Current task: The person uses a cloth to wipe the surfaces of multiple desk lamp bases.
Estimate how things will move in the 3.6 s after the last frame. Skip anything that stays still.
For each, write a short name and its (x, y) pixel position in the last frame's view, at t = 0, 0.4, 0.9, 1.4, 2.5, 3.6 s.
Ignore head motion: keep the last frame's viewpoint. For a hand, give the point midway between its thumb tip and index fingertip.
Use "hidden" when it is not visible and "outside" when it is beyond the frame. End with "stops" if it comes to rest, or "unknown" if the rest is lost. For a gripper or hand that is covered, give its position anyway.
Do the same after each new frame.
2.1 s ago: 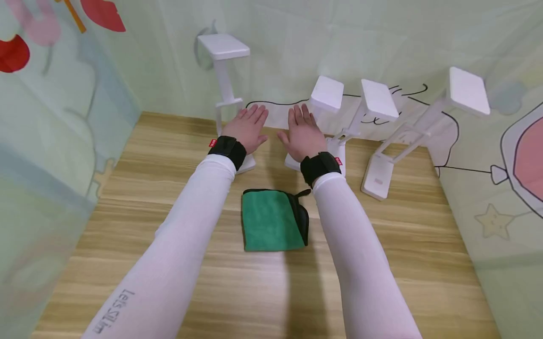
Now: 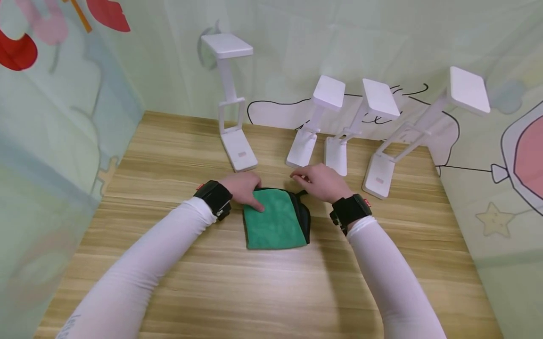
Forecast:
green cloth with black trim: hidden (275, 217) (279, 183) (279, 162) (294, 160) (293, 147)

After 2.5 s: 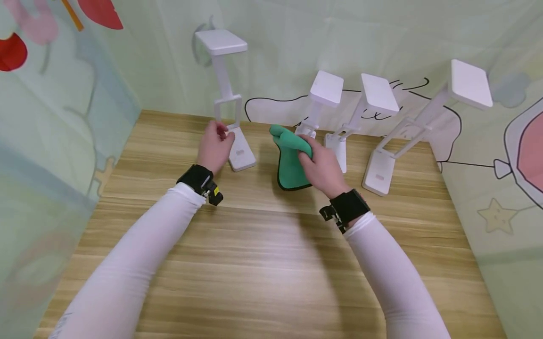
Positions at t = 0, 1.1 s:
green cloth with black trim: (292, 158) (291, 145)
left hand: (237, 129) (235, 111)
right hand: (303, 142) (304, 129)

